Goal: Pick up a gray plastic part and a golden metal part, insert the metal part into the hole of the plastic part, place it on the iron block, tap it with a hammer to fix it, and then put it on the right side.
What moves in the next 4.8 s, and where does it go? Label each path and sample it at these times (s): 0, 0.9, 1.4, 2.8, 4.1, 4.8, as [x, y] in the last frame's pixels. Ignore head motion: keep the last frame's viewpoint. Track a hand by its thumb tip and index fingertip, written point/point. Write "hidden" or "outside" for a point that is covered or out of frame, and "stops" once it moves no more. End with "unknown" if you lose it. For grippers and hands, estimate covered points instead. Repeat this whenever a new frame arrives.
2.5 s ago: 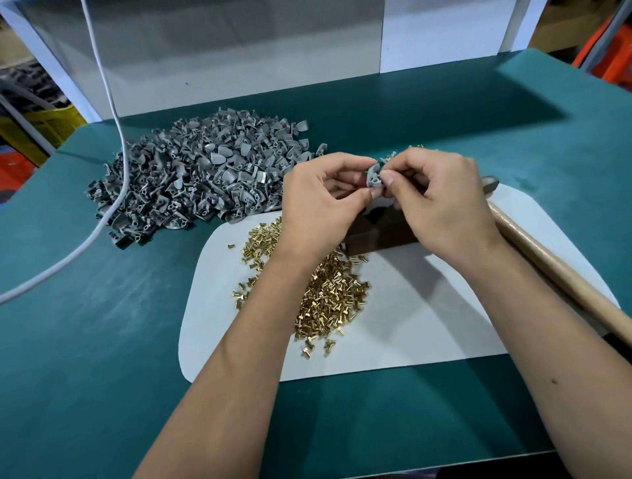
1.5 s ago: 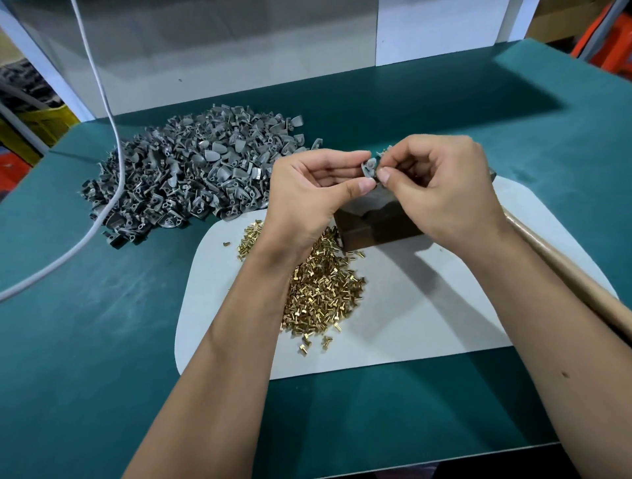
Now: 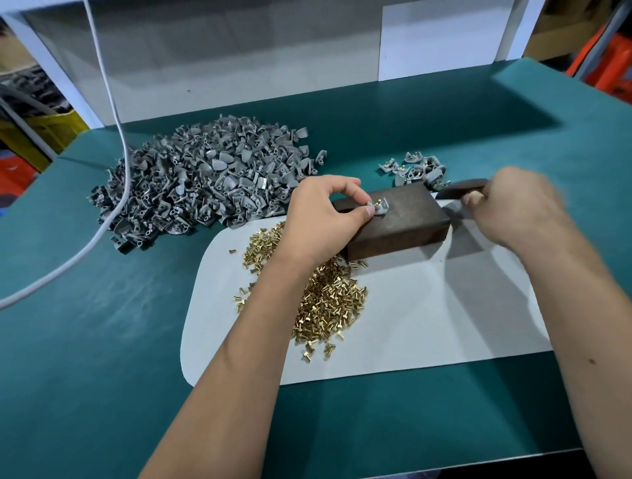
hammer with wooden handle: [466, 190] [406, 156] [395, 168] [401, 161] [498, 223] [498, 223]
gray plastic part: [381, 207] [381, 206] [380, 207] [378, 208] [369, 177] hidden
left hand: [370, 210]/[370, 209] [371, 210]/[369, 208] [370, 210]/[369, 208] [368, 214]/[368, 211] [325, 175]/[329, 193] [228, 218]/[247, 201]
right hand: [470, 197]/[489, 212] [399, 162]/[431, 189] [388, 167]/[412, 194] [398, 169]/[428, 189] [359, 184]/[378, 188] [291, 261]/[280, 245]

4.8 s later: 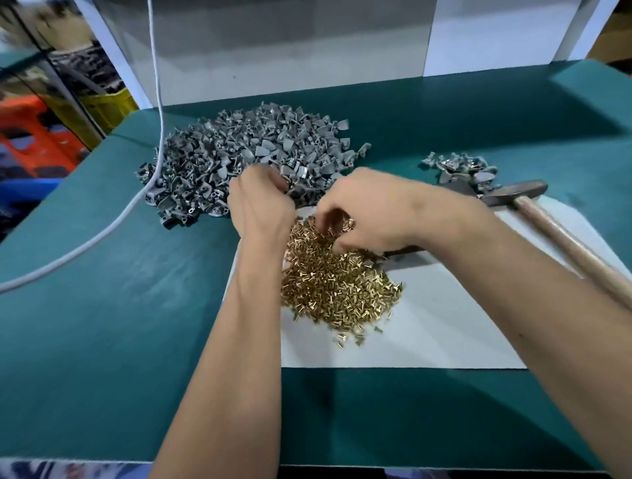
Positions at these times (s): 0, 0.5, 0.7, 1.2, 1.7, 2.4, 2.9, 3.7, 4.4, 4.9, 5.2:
gray plastic part: hidden hidden [274, 172] [324, 165] [401, 167] [416, 180] [417, 181] [411, 177] [430, 172] [426, 179] [426, 180]
small golden rivet: hidden hidden hidden [326, 241] [417, 179] [423, 183] [422, 187] [420, 182] hidden hidden hidden
left hand: [268, 203]/[287, 189] [267, 203]/[280, 190] [280, 174]/[277, 166] [329, 171]/[328, 164] [395, 177]/[395, 158] [405, 190]/[410, 171] [408, 193]/[412, 172] [403, 187]/[407, 173] [421, 190]/[421, 169] [421, 196]/[420, 181] [419, 195]/[421, 185]
right hand: [329, 251]/[319, 234] [325, 257]/[328, 259] [327, 243]/[337, 247] [328, 240]/[325, 242] [423, 173]/[422, 167] [435, 176]/[435, 165] [432, 185]/[437, 182] [428, 183]/[428, 174] [447, 169]/[444, 172] [442, 176]/[439, 179] [440, 180]/[436, 182]

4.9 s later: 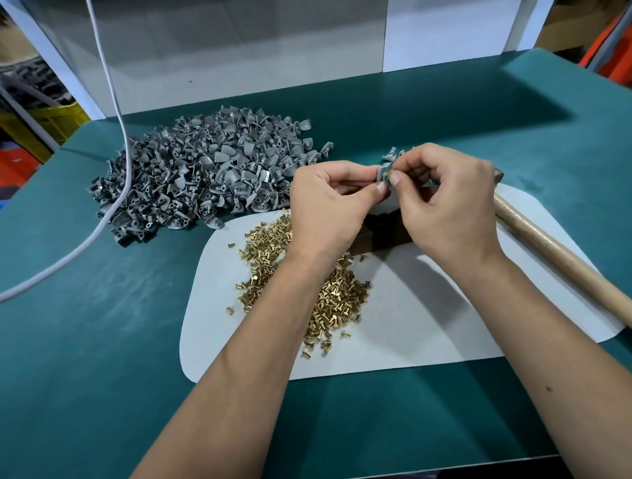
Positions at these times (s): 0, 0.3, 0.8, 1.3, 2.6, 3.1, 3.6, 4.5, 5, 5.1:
hammer with wooden handle: [535, 237] [535, 237] [535, 237] [535, 237] [535, 237] [535, 237] [535, 237] [478, 184] [452, 124] [429, 134]
gray plastic part: [383, 175] [384, 176] [384, 177] [382, 176] [384, 174] [381, 173] [383, 177] [393, 202] stops
small golden rivet: hidden hidden [389, 176] [388, 174] hidden hidden hidden [390, 200] stops
left hand: [380, 192]/[378, 177] [379, 191]/[380, 181] [384, 193]/[384, 178] [389, 188]/[376, 176] [378, 195]/[376, 171] [378, 197]/[374, 167] [381, 200]/[379, 172] [383, 206]/[377, 197] [380, 204]/[377, 202] [379, 205]/[378, 204]
right hand: [398, 171]/[396, 174] [397, 175]/[393, 177] [404, 162]/[394, 176] [401, 168]/[396, 172] [398, 170]/[392, 170] [395, 173]/[391, 173] [397, 177]/[393, 177] [478, 202]/[503, 212] [443, 139]/[453, 164] [426, 144]/[434, 181]

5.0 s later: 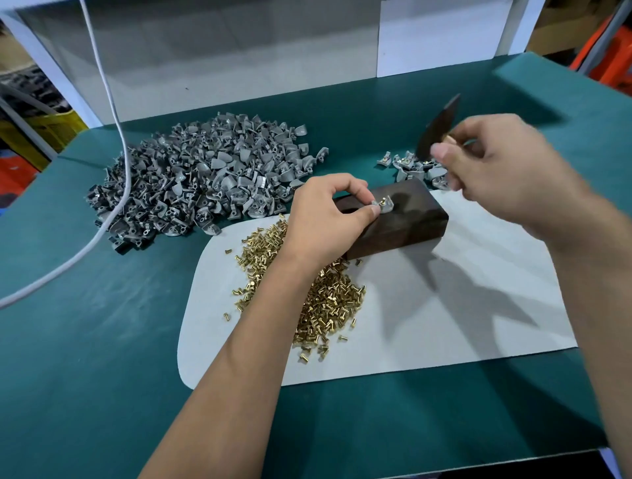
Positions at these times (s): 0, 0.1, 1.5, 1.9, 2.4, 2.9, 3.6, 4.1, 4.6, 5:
hammer with wooden handle: [441, 131] [418, 142] [403, 166] [406, 162] [399, 160] [479, 179] [487, 207] [495, 236] stops
gray plastic part: [385, 204] [385, 205] [383, 207] [386, 206] [384, 207] [382, 202] [382, 198] [401, 164] hidden hidden
left hand: [374, 209]/[371, 206] [374, 210]/[373, 208] [375, 210]/[370, 208] [377, 209]/[370, 208] [376, 210]/[369, 209] [370, 202]/[375, 208] [368, 198]/[373, 201] [306, 189]/[311, 191] [246, 217]/[259, 206] [221, 208]/[227, 189]
right hand: [435, 145]/[445, 169] [419, 150]/[427, 185] [403, 174]/[424, 195] [407, 165]/[431, 185] [402, 159]/[423, 176] [500, 201]/[501, 205] [377, 201]/[378, 195] [395, 156]/[433, 167] [273, 265]/[271, 254] [276, 268]/[274, 269]

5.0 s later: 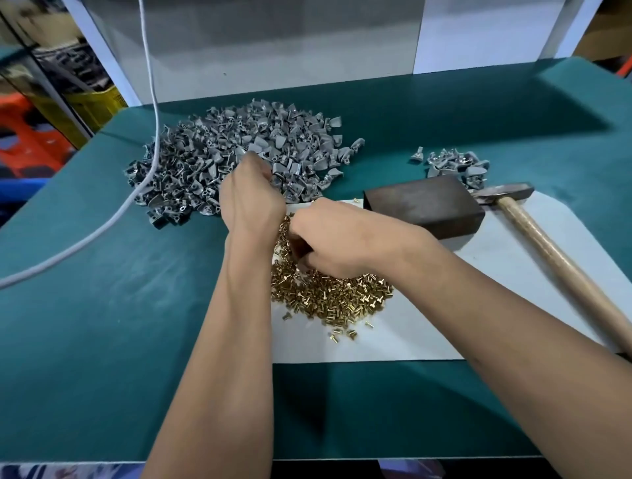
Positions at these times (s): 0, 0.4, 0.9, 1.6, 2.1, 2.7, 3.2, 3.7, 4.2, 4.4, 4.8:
gray plastic part: hidden [270, 160] [297, 143] [327, 140] [406, 172] [408, 173] [411, 174] [407, 166] [402, 158] [413, 163] [415, 166]
small golden rivet: hidden hidden hidden [359, 196] [415, 174] [413, 177] [411, 172] [409, 168] [407, 164] [418, 167] [421, 167]
left hand: [258, 190]/[264, 173] [270, 160]/[274, 158] [299, 149]/[298, 138] [328, 158]/[329, 130] [395, 184]/[402, 162] [401, 186]/[403, 163] [406, 187]/[409, 167] [403, 183]/[405, 163] [397, 169]/[400, 154] [400, 165]/[408, 157] [400, 162]/[415, 165]
right hand: [308, 252]/[306, 253] [302, 246]/[316, 245] [312, 230]/[325, 232] [364, 192]/[352, 191] [426, 172]/[437, 156] [424, 171]/[439, 157] [429, 178]/[443, 161] [438, 158]/[448, 129] [451, 156]/[446, 129] [431, 166]/[428, 160] [432, 158]/[433, 161]

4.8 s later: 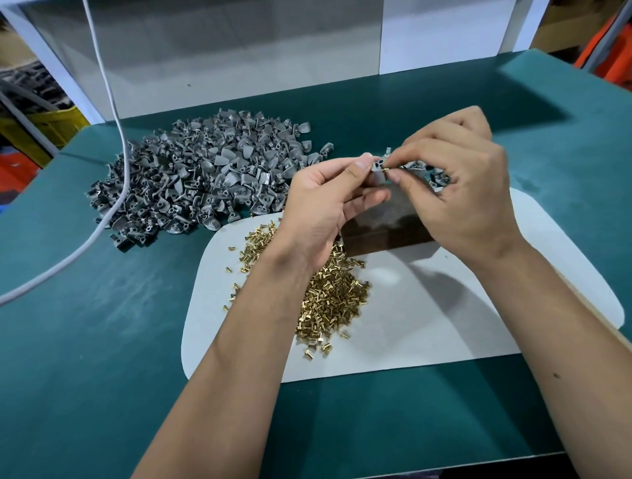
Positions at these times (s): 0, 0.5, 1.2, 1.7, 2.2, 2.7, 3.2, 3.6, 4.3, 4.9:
hammer with wooden handle: [568, 284] [568, 284] [568, 284] [568, 284] [568, 284] [472, 170] [431, 120] [398, 163] [424, 106] [410, 115]
gray plastic part: [378, 170] [381, 167] [385, 175] [385, 179] [383, 186] [372, 204] [376, 205] [371, 204] [377, 204] [377, 204]
small golden rivet: [385, 170] hidden hidden hidden hidden [369, 202] [374, 204] stops
left hand: [363, 167]/[378, 169] [373, 180]/[377, 162] [378, 187]/[383, 173] [387, 197]/[380, 155] [375, 180]/[380, 181] [355, 174]/[362, 185] [368, 209]/[362, 208] stops
right hand: [393, 161]/[395, 164] [396, 164]/[390, 164] [395, 172]/[392, 179] [397, 173]/[391, 177] [460, 159]/[460, 162] [482, 178]/[498, 199] [416, 134]/[425, 170] [392, 174]/[421, 197] [398, 137]/[428, 167] [395, 138]/[419, 167]

